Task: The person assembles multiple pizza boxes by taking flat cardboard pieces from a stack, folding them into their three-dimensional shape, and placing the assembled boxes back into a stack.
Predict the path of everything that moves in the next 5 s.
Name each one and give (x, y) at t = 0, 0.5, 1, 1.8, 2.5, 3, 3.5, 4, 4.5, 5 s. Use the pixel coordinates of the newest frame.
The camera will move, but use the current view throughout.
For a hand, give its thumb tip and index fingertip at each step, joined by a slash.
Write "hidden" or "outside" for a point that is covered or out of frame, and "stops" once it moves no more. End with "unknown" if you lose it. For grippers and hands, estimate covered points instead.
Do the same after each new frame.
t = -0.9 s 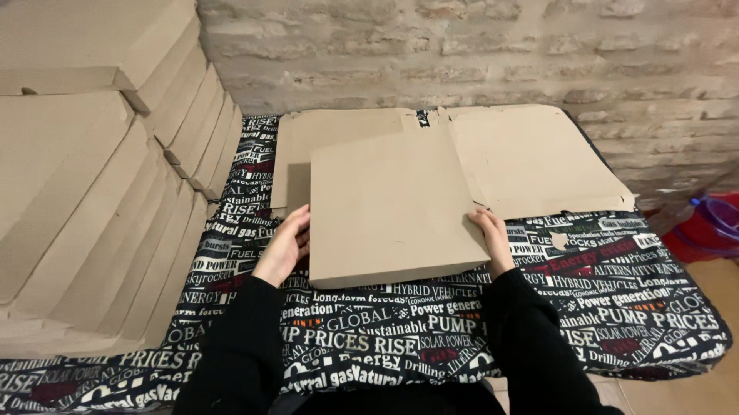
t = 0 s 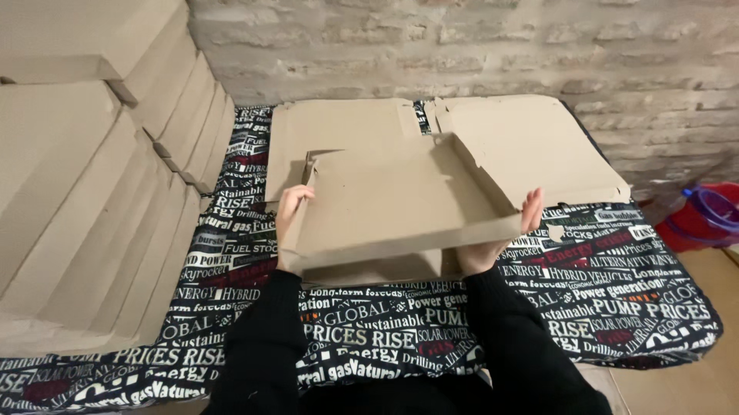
brown cardboard pizza box lid: (393, 198) (403, 197) (415, 186) (416, 187) (390, 174) (413, 181) (416, 184) (416, 180) (421, 173) (402, 183)
left hand: (309, 200)/(312, 197) (318, 210)/(308, 205) (366, 248)/(359, 236) (353, 241)/(352, 224) (352, 225)/(353, 222) (374, 245)/(372, 238) (380, 252)/(375, 252) (385, 258)/(389, 251) (352, 241)/(353, 213) (303, 228)/(308, 214)
right hand: (461, 212)/(519, 192) (414, 236)/(410, 239) (410, 231)/(396, 221) (437, 231)/(430, 242) (427, 246)/(429, 242) (415, 240)/(412, 236) (418, 248)/(421, 241) (418, 244)/(411, 241) (449, 212)/(437, 218) (524, 211)/(521, 198)

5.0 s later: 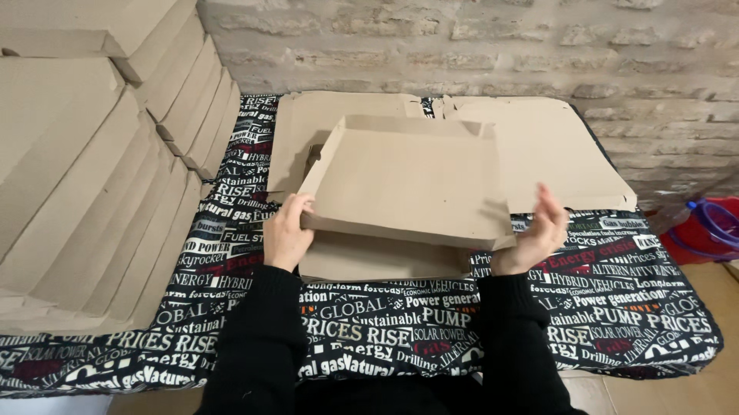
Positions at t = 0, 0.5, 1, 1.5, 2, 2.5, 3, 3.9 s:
brown cardboard pizza box lid: (410, 182) (430, 181) (439, 183) (419, 181) (423, 178) (431, 185) (418, 185) (432, 167)
left hand: (307, 222)/(313, 208) (373, 255)/(372, 236) (379, 245)/(386, 240) (338, 226)/(345, 207) (343, 226)/(344, 225) (374, 247)/(373, 242) (371, 247)/(372, 237) (313, 207)/(326, 187)
right hand: (535, 217)/(533, 203) (409, 245)/(399, 218) (412, 245)/(402, 229) (463, 222)/(459, 237) (441, 242)/(469, 236) (406, 248)/(404, 240) (412, 238)/(406, 234) (484, 210)/(558, 221)

